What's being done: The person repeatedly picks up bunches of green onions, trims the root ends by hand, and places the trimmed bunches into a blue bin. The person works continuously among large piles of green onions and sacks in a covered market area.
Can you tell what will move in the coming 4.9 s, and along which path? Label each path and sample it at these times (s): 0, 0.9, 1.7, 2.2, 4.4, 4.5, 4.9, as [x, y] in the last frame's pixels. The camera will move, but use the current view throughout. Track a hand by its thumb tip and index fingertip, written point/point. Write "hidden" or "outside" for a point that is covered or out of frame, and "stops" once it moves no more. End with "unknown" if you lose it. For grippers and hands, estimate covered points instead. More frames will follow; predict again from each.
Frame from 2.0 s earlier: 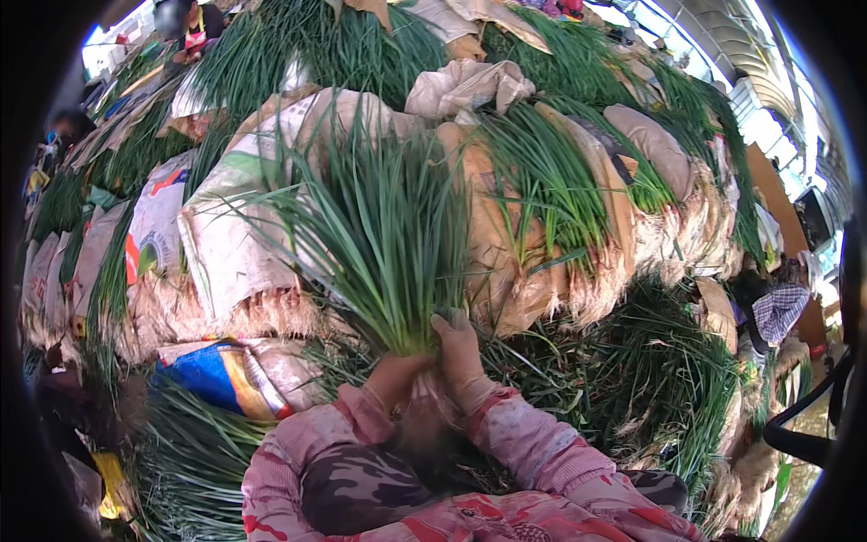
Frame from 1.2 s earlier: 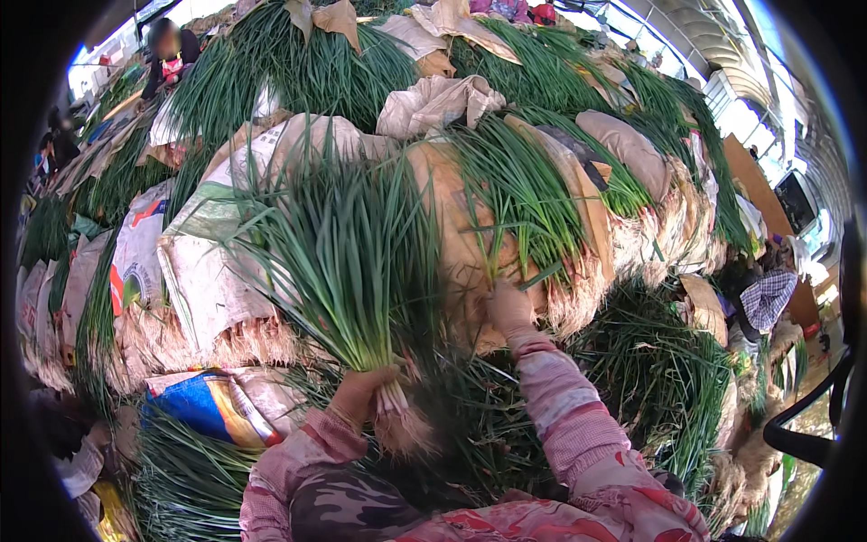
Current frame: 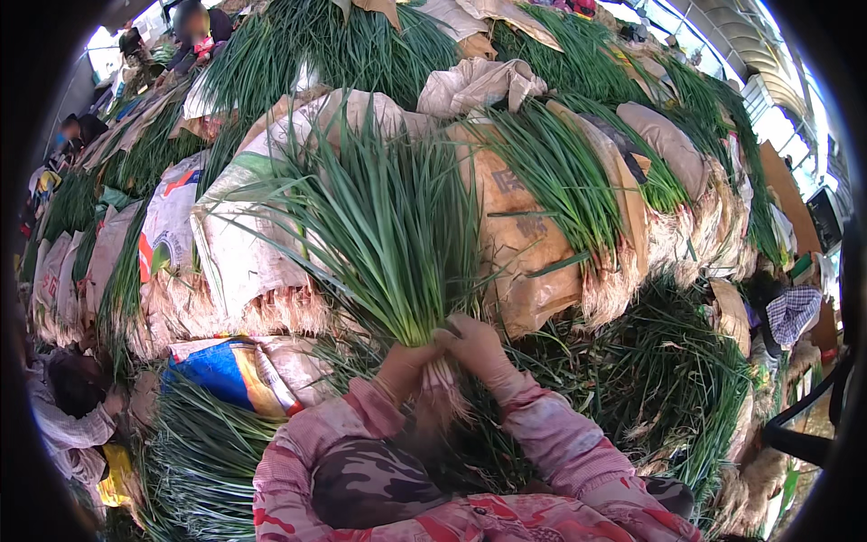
thick bunch of green onions: [393, 264] [413, 266] [548, 277] [475, 111] [422, 391] [442, 388] [508, 401]
left hand: [440, 343]/[443, 335] [450, 338]/[461, 328] [657, 282]/[660, 269] [446, 282]/[426, 260] [331, 411]/[332, 401] [339, 410]/[340, 401] [387, 407]/[387, 406]
right hand: [438, 330]/[445, 325] [491, 323]/[478, 321] [587, 396]/[588, 365] [547, 425]/[544, 399] [367, 446]/[347, 427] [375, 429]/[362, 411] [429, 418]/[430, 411]

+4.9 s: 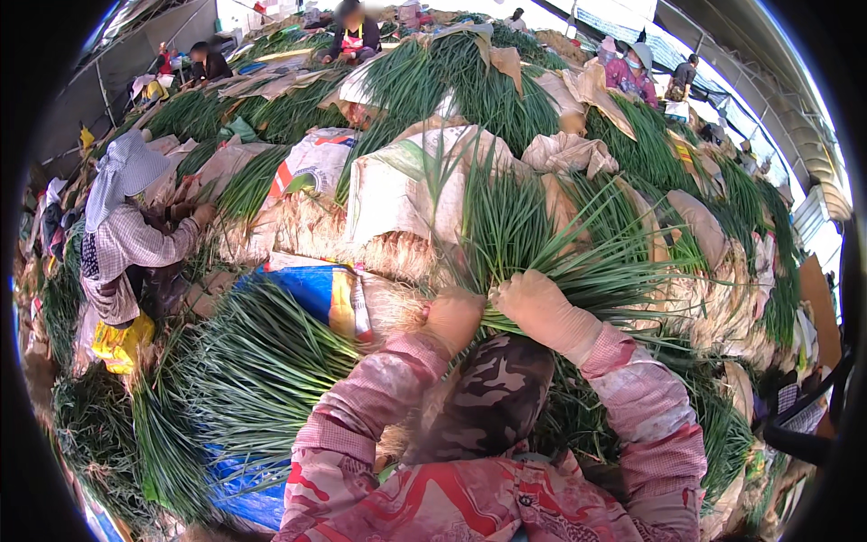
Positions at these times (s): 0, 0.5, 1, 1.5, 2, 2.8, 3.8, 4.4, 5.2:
thick bunch of green onions: [562, 282] [533, 288] [255, 343] [282, 356] [297, 314] stops
left hand: [473, 311]/[472, 310] [449, 304]/[451, 296] [329, 364]/[336, 357] [348, 348]/[359, 346] [349, 372]/[359, 369] [467, 275]/[469, 273] [536, 283]/[538, 288] [525, 274]/[526, 283] [545, 284]/[544, 294]
right hand: [510, 301]/[511, 298] [498, 404]/[491, 394] [555, 413]/[554, 405] [557, 414]/[550, 403] [548, 422]/[548, 411] [614, 282]/[616, 278] [538, 299]/[541, 299] [566, 281]/[561, 281] [543, 285]/[543, 296]

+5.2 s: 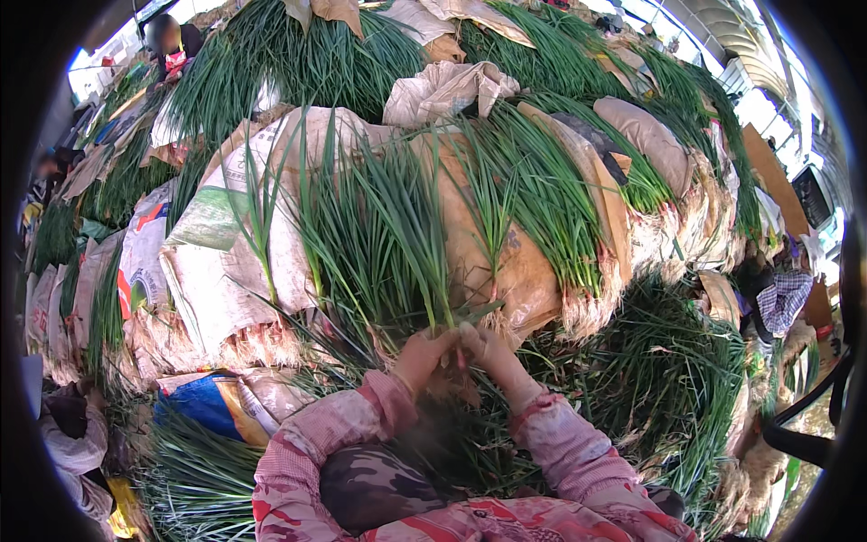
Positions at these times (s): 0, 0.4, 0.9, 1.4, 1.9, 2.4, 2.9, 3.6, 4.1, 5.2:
slimmer bunch of green onions: [428, 278] [430, 286] [425, 284] [414, 274] [383, 258] [357, 258] [265, 238] [416, 286] [431, 286] [403, 269]
left hand: [455, 327]/[458, 340] [452, 336]/[448, 352] [447, 349]/[440, 359] [432, 327]/[446, 353] [412, 311]/[433, 314] [406, 311]/[420, 304] [356, 281]/[366, 256] [452, 345]/[457, 347] [447, 348]/[465, 361] [435, 324]/[451, 331]
right hand: [451, 337]/[456, 345] [454, 312]/[455, 334] [432, 330]/[446, 333] [516, 321]/[510, 327] [502, 273]/[508, 278] [483, 302]/[488, 301] [515, 394]/[520, 391] [463, 336]/[462, 338] [529, 316]/[518, 331] [554, 290]/[555, 286]

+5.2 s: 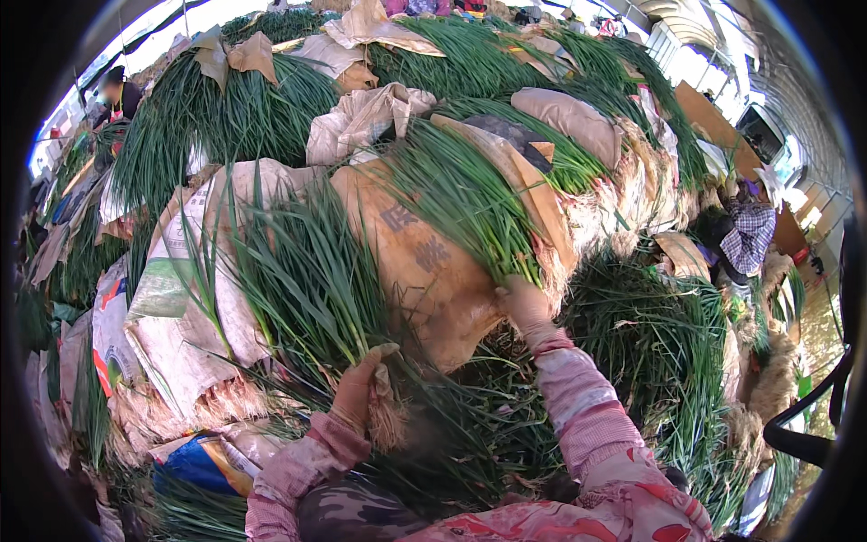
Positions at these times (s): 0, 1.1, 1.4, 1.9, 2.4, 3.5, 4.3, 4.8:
slimmer bunch of green onions: [336, 305] [307, 307] [293, 306] [305, 313] [324, 321] [300, 313] [352, 320] [346, 321]
left hand: [376, 351]/[394, 354] [353, 349]/[369, 345] [349, 350]/[366, 345] [360, 353]/[375, 350] [368, 371]/[379, 373] [339, 372]/[348, 374] [404, 371]/[412, 381] [400, 384]/[402, 394]
right hand: [495, 292]/[496, 288] [391, 346]/[393, 335] [450, 307]/[450, 292] [423, 321]/[427, 305] [371, 364]/[370, 357] [441, 349]/[436, 339] [410, 382]/[414, 370] [406, 352]/[414, 348]

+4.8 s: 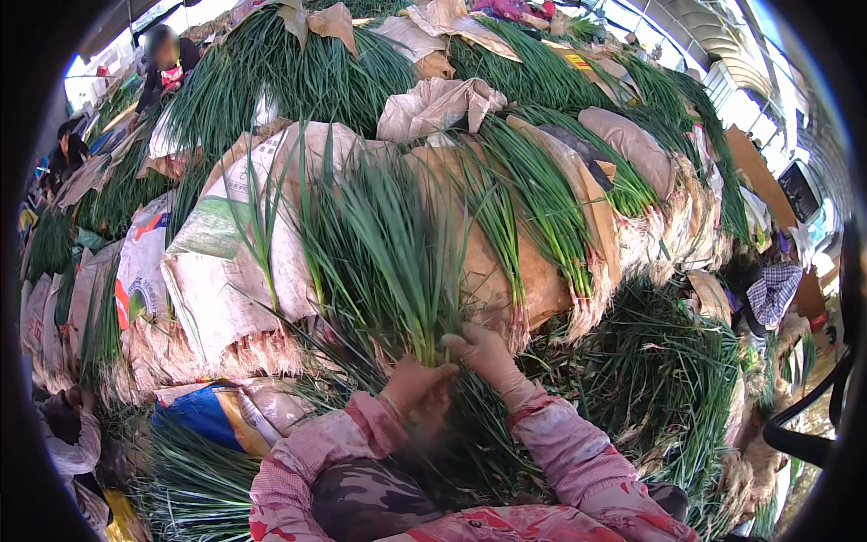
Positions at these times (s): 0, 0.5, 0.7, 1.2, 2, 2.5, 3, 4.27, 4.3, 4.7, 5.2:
slimmer bunch of green onions: [413, 291] [431, 286] [402, 279] [410, 285] [396, 291] [403, 298] [377, 278] [405, 292] [405, 294] [383, 291] [389, 291]
left hand: [456, 362]/[453, 372] [453, 357]/[458, 378] [447, 344]/[459, 353] [466, 345]/[473, 343] [436, 351]/[438, 365] [434, 361]/[447, 371] [432, 341]/[444, 344] [439, 371]/[436, 372] [439, 373]/[437, 374] [425, 353]/[435, 358] [437, 354]/[444, 356]
right hand: [465, 333]/[472, 331] [489, 326]/[484, 328] [501, 377]/[507, 375] [488, 374]/[492, 358] [444, 366]/[446, 359] [442, 341]/[445, 349] [499, 359]/[504, 351] [438, 350]/[439, 349] [439, 354]/[440, 351] [467, 348]/[468, 350] [453, 369]/[463, 363]

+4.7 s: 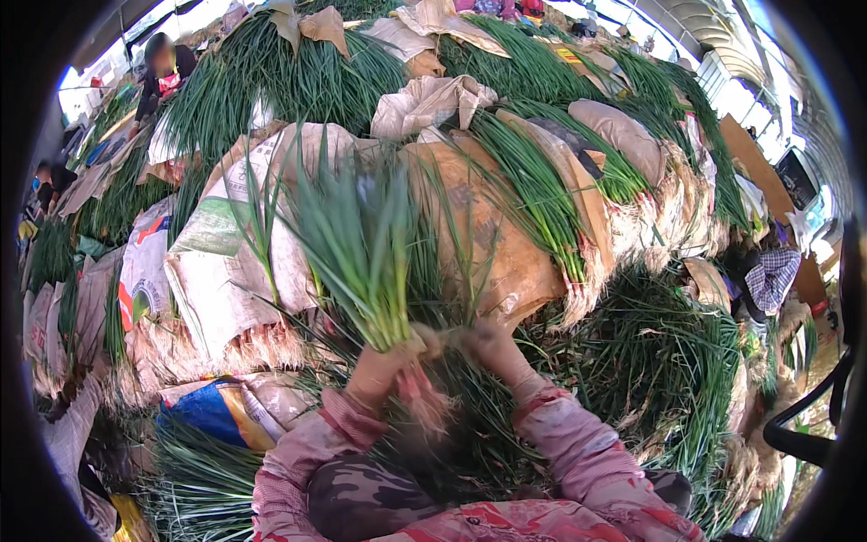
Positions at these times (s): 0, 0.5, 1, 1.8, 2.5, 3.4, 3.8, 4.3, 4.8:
slimmer bunch of green onions: [373, 282] [380, 284] [399, 281] [497, 204] [427, 256] [446, 300] [434, 304] [444, 283] [417, 270]
left hand: [415, 339]/[425, 344] [429, 343]/[435, 345] [440, 356]/[437, 372] [541, 266]/[544, 277] [475, 310]/[482, 318] [497, 349]/[511, 356] [484, 369]/[497, 365] [507, 347]/[510, 359] [488, 330]/[495, 337]
right hand: [457, 336]/[458, 338] [445, 357]/[455, 352] [471, 319]/[460, 327] [554, 228]/[538, 234] [564, 249]/[572, 245] [523, 335]/[519, 340] [479, 331]/[474, 325] [540, 310]/[532, 306] [572, 251]/[574, 255]

